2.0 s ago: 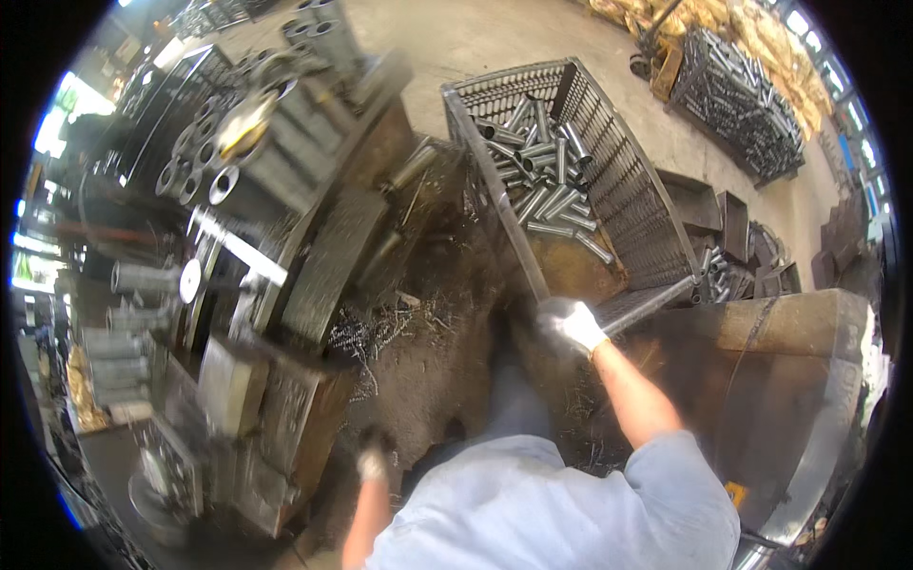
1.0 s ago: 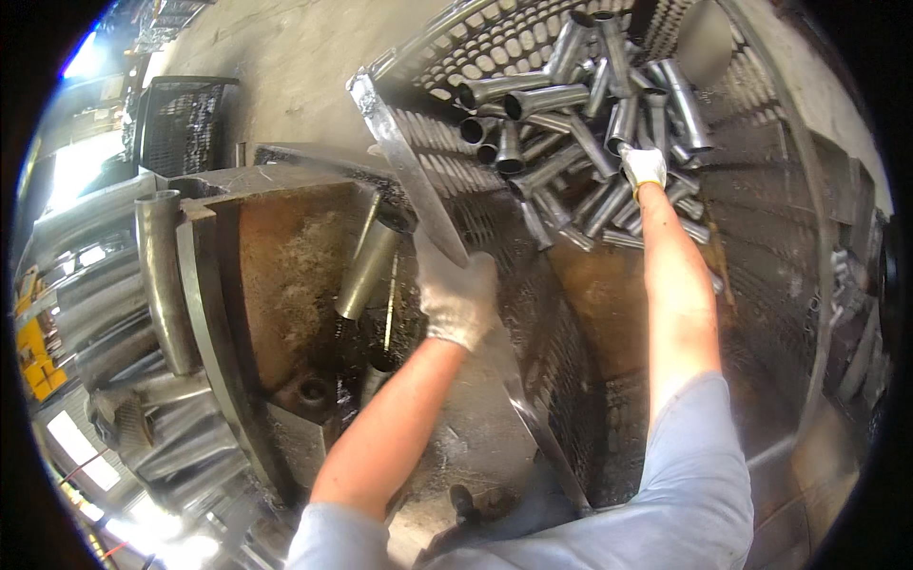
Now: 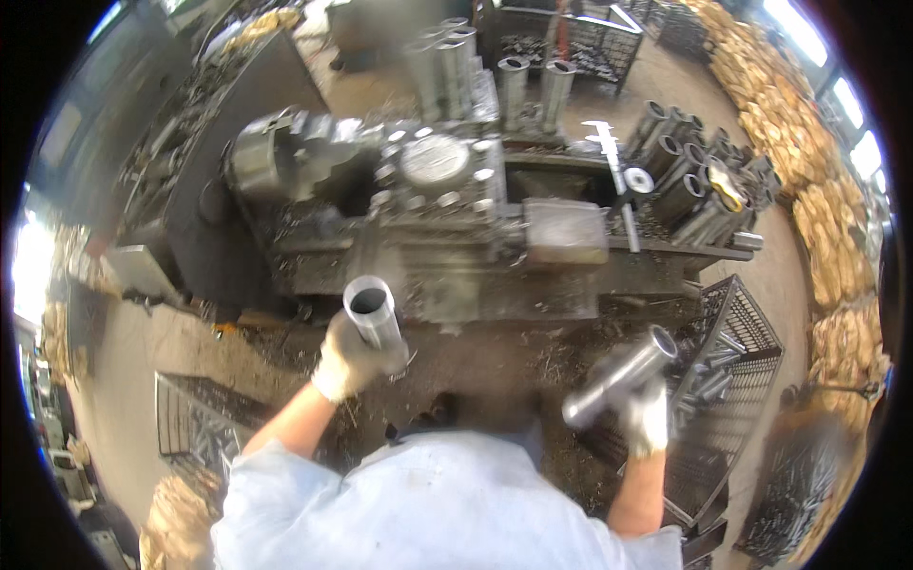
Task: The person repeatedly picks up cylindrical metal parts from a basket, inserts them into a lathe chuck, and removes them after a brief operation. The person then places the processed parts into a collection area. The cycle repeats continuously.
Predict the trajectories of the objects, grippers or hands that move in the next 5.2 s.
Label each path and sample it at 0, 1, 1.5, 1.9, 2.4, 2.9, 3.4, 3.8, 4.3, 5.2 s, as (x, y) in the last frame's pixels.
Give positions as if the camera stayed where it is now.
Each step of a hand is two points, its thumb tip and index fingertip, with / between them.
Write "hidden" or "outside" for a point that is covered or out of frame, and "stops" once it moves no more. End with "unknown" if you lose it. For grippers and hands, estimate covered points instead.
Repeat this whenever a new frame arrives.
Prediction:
steel tube: (375, 322) (363, 248) stops
steel tube: (619, 378) (438, 281) (438, 281) (438, 281) (438, 281) (438, 281) (438, 281) (353, 307) (305, 323) (405, 131)
steel tube: (365, 138) (365, 138) (365, 138) (393, 147) (388, 112) (361, 308) (463, 339) (447, 282) stops
split metal clamping sleeve: hidden hidden hidden hidden (408, 111) (365, 308) (367, 298) (366, 317) (310, 323) (419, 132)
left hand: (399, 346)/(390, 322) (350, 220)/(345, 197) (301, 175)/(296, 122) (295, 155)/(281, 117) (297, 150)/(280, 115) (358, 304)/(373, 298) (368, 333)/(356, 298) (381, 320)/(352, 282) (276, 293)/(313, 286) (315, 354)/(314, 355)
right hand: (605, 388)/(616, 350) (406, 172)/(415, 162) (339, 85)/(340, 71) (412, 166)/(406, 162) (435, 115)/(432, 89) (390, 356)/(411, 345) (441, 356)/(450, 308) (445, 302)/(464, 277) (380, 314)/(390, 294) (435, 134)/(427, 115)

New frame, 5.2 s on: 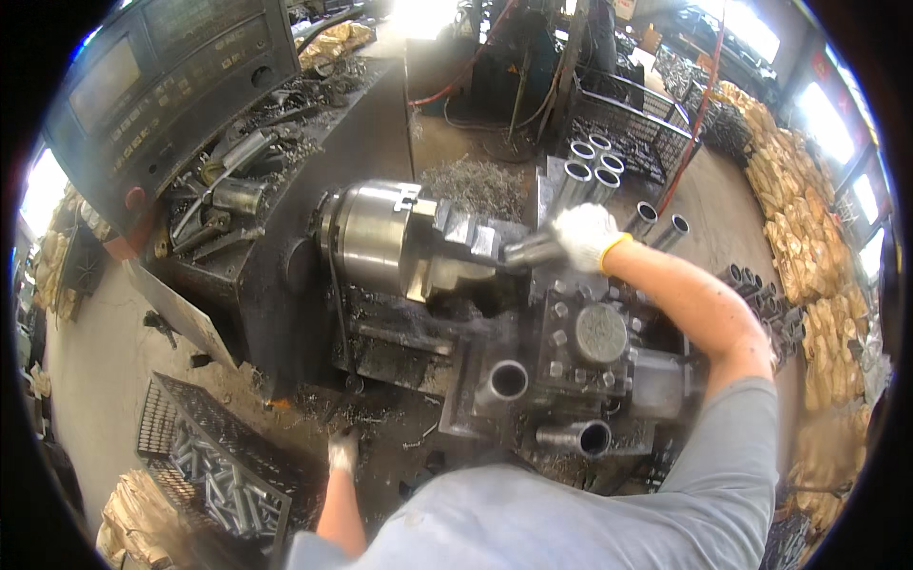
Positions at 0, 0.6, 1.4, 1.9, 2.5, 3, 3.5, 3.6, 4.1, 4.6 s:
steel tube: (539, 249) (501, 248) (508, 255) (508, 255) hidden hidden hidden hidden hidden hidden
steel tube: (573, 437) (573, 437) (573, 437) (573, 437) (402, 546) outside hidden hidden hidden hidden
left hand: (360, 427)/(354, 423) (257, 409)/(269, 420) (198, 175)/(174, 142) (381, 439)/(378, 423) outside outside outside outside unknown
right hand: (562, 258)/(556, 231) (506, 276)/(509, 256) (660, 427)/(667, 411) (622, 460)/(629, 438) (414, 527)/(423, 509) outside outside unknown

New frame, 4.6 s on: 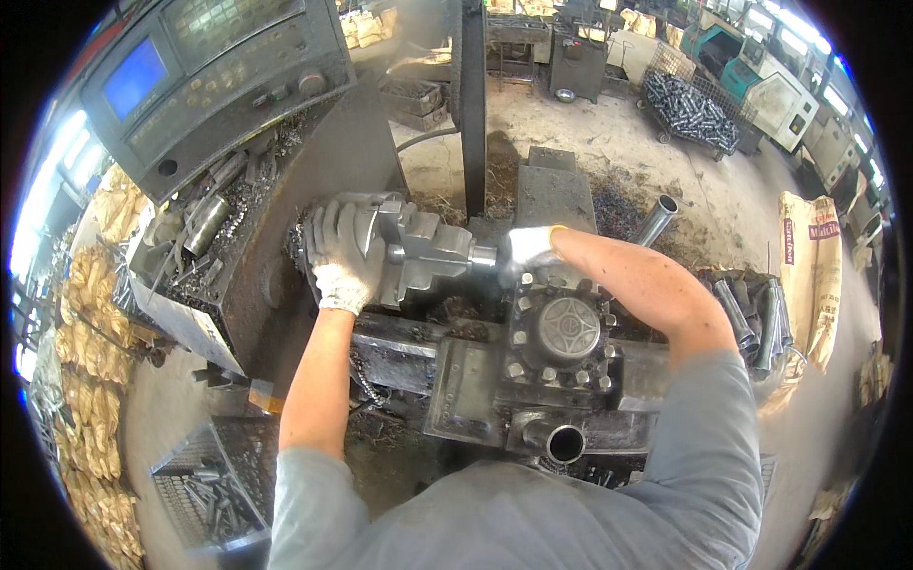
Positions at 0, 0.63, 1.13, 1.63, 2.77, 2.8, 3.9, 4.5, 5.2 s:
steel tube: (552, 440) (552, 440) (552, 440) (552, 440) (552, 440) (552, 440) (393, 430) (417, 345) (504, 256)
steel tube: (484, 256) (484, 256) (484, 256) (479, 259) (468, 425) (479, 439) hidden hidden hidden
split metal clamping sleeve: hidden hidden hidden hidden (433, 408) (430, 411) (390, 423) (443, 360) hidden
left hand: (373, 240)/(350, 204) (376, 241)/(351, 204) (375, 242)/(352, 206) (374, 242)/(351, 205) (430, 375)/(451, 377) (421, 374)/(446, 380) (395, 386)/(418, 395) (470, 364)/(480, 356) (280, 417)/(297, 418)
right hand: (508, 280)/(514, 274) (513, 278)/(516, 267) (582, 221)/(591, 210) (497, 277)/(505, 267) (468, 474)/(486, 466) (479, 483)/(497, 479) (470, 402)/(491, 378) (433, 407)/(446, 328) (522, 281)/(537, 266)

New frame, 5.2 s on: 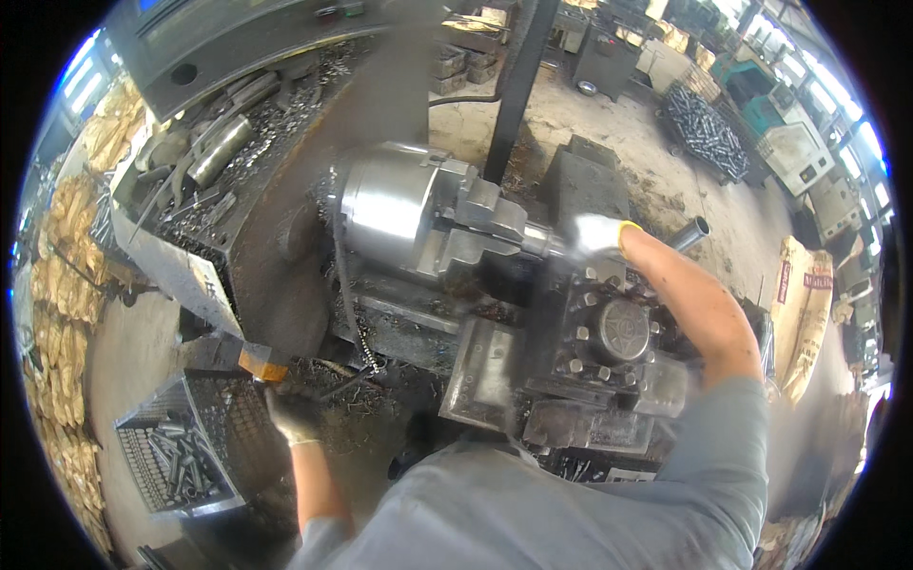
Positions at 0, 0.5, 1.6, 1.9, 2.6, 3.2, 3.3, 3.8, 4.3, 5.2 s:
left hand: (268, 381)/(287, 384) (261, 373)/(272, 374) (416, 416)/(411, 403) outside outside outside outside outside outside unknown
right hand: (555, 269)/(568, 256) (564, 239)/(562, 198) (442, 452)/(430, 432) (333, 519)/(329, 502) outside unknown

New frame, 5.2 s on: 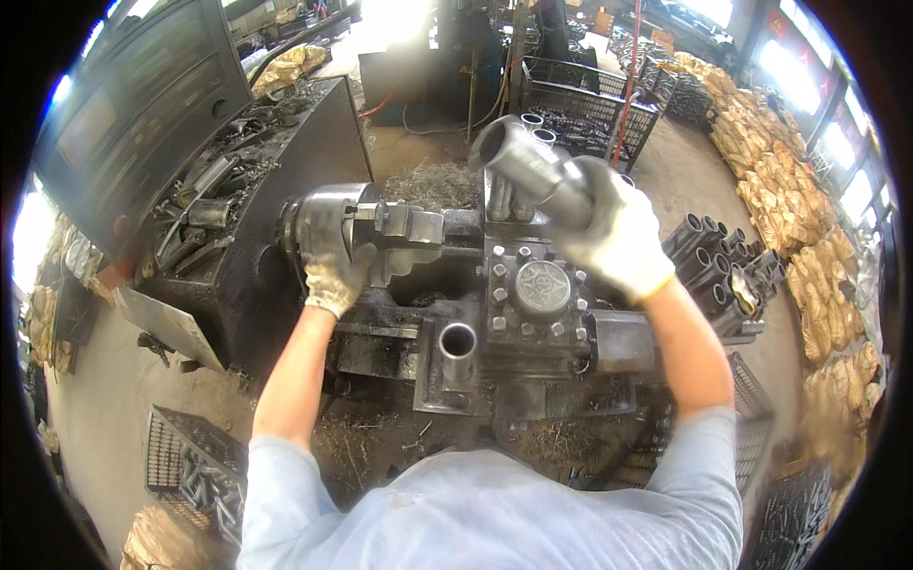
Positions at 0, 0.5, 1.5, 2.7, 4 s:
steel tube: (458, 353) (458, 353) (429, 347) (449, 218) (448, 238)
steel tube: (532, 171) (418, 400) (532, 394) stops
split metal clamping sleeve: (542, 178) (423, 398) (433, 355) (481, 217) hidden
left hand: (373, 247)/(339, 206) (426, 381)/(426, 386) (442, 338)/(417, 307) (469, 322)/(455, 299) (201, 372)/(184, 369)
right hand: (559, 228)/(575, 168) (440, 442)/(471, 431) (501, 453)/(507, 436) (511, 240)/(504, 198) (602, 269)/(602, 245)

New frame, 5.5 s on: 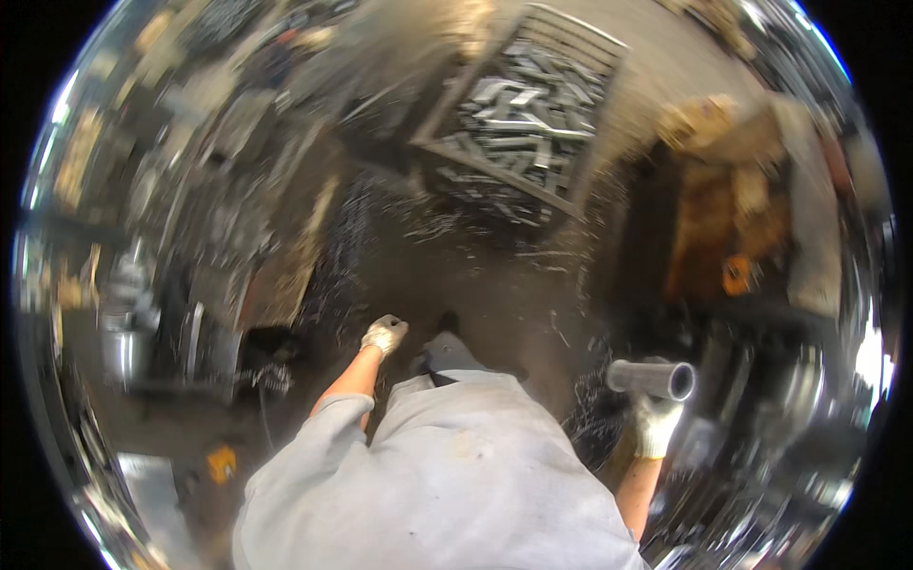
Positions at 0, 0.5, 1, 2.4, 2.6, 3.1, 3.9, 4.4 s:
steel tube: (651, 379) (370, 237) (220, 218) (203, 215) stops
steel tube: hidden (137, 254) (137, 254) (137, 254) (137, 254) (136, 256) (88, 277) (200, 287)
split metal clamping sleeve: hidden hidden hidden hidden hidden hidden (120, 239) (239, 311)
left hand: (405, 325)/(399, 323) (313, 458)/(324, 462) (261, 486)/(268, 495) (205, 385)/(192, 386) (151, 346)/(112, 349) (127, 323)/(108, 320) (131, 288)/(103, 294) (218, 312)/(224, 294)
right hand: (628, 383)/(655, 360) (400, 254)/(390, 231) (244, 242)/(235, 220) (175, 146)/(180, 138) (168, 232)/(168, 225) (163, 250)/(162, 237) (132, 259)/(135, 232) (253, 305)/(256, 299)

